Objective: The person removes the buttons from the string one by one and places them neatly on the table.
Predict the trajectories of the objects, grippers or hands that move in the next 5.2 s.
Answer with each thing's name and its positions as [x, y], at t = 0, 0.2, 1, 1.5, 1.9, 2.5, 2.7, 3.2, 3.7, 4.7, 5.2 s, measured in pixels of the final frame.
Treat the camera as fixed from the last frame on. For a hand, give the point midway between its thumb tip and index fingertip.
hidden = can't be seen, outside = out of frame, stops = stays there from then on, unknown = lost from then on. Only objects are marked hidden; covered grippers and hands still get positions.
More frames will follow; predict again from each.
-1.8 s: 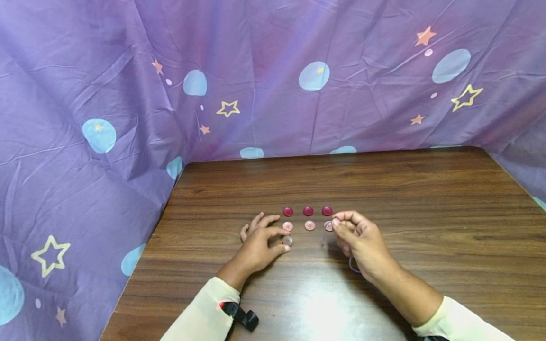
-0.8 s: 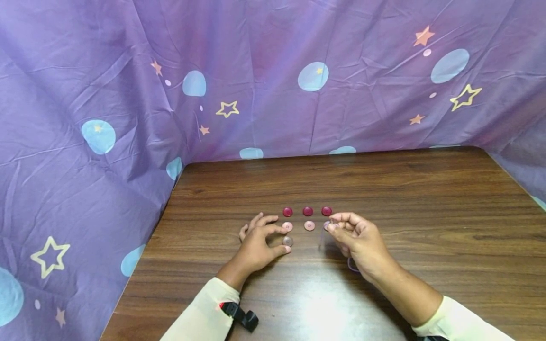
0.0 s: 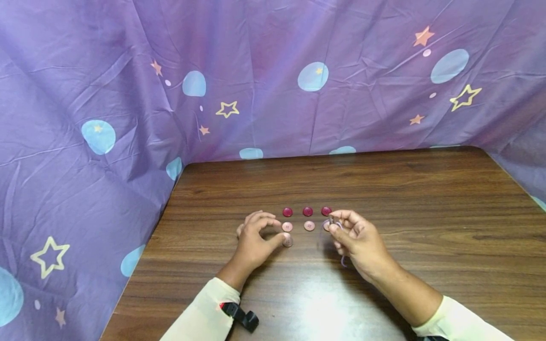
purple string: [343, 260] [344, 260] [336, 228] [333, 227] [335, 228] [335, 229] [334, 228] [336, 227] [339, 227] [352, 224] [361, 222]
translucent gray button: [332, 222] [332, 222] [323, 223] [321, 224] [320, 225] [318, 225] [316, 224] [316, 224] [316, 224] [310, 222] [310, 224]
left hand: [292, 230] [293, 227] [307, 224] [319, 222] [327, 224] [326, 225] [324, 224] [324, 224] [324, 224] [318, 222] [318, 225]
right hand: [333, 222] [333, 222] [330, 223] [329, 225] [330, 225] [329, 227] [329, 227] [331, 227] [333, 226] [341, 221] [355, 221]

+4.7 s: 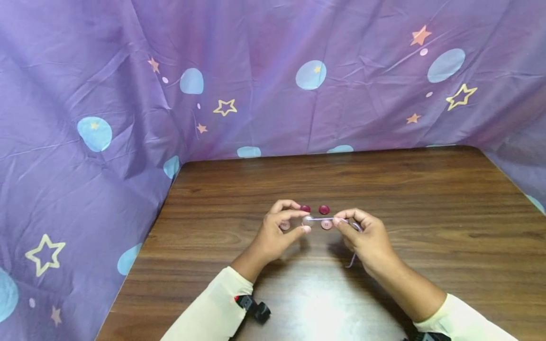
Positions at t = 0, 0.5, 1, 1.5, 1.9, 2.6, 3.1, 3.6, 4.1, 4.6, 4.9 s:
purple string: [350, 223] [358, 221] [371, 228] [369, 226] [365, 227] [366, 225] [359, 223] [362, 221] [366, 218] [364, 216] [358, 222]
translucent gray button: [308, 221] [308, 223] [307, 226] [307, 230] [307, 233] [306, 239] stops
left hand: [316, 221] [316, 223] [315, 226] [315, 229] [315, 231] [314, 237] stops
right hand: [339, 220] [353, 219] [355, 219] [357, 218] [357, 215] [358, 212] [352, 218] [353, 214] [358, 211] stops

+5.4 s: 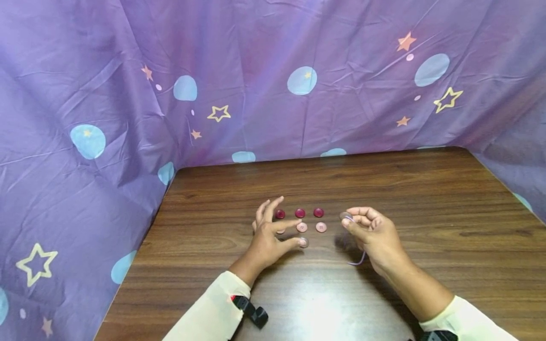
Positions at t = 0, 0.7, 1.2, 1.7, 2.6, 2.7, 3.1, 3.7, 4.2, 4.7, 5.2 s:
purple string: [350, 219] [359, 258] [355, 263] [354, 267] [352, 268] [352, 268] [352, 268] [328, 232] [330, 228] [338, 223] [349, 216]
translucent gray button: [346, 217] [337, 221] [327, 230] [323, 236] [318, 241] [318, 241] [317, 240] stops
left hand: [309, 231] [315, 227] [321, 232] [327, 238] stops
right hand: [348, 216] [341, 219] [335, 231] [333, 237] [331, 240] [331, 240] [331, 239] [335, 232] [342, 226] [351, 219] [361, 213]

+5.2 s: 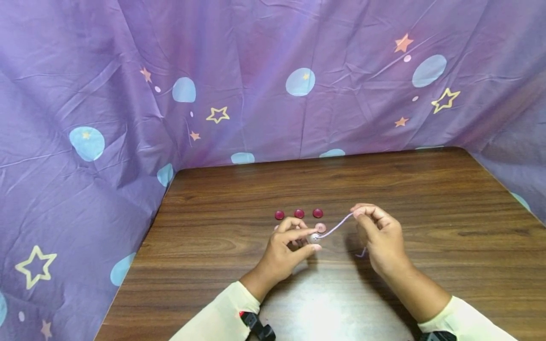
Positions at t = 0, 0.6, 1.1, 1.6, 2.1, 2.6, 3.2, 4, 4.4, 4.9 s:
purple string: [348, 216] [361, 209] [362, 209] [364, 211] [366, 211] [370, 212] [377, 213] stops
translucent gray button: [314, 238] [315, 238] [315, 238] [317, 240] [317, 242] [317, 243] [320, 244] [323, 243] stops
right hand: [360, 213] [367, 207] [372, 206] [374, 209] [375, 211] [381, 210] [388, 212] stops

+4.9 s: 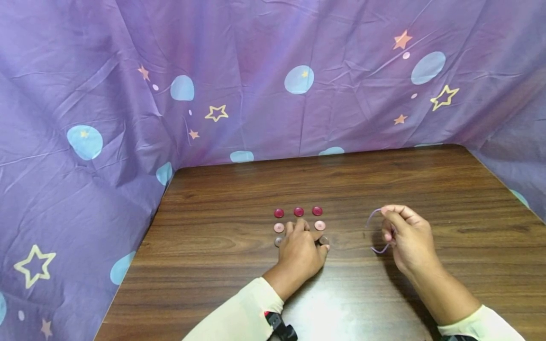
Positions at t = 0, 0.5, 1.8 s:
left hand: [333, 237] [333, 237] [303, 223]

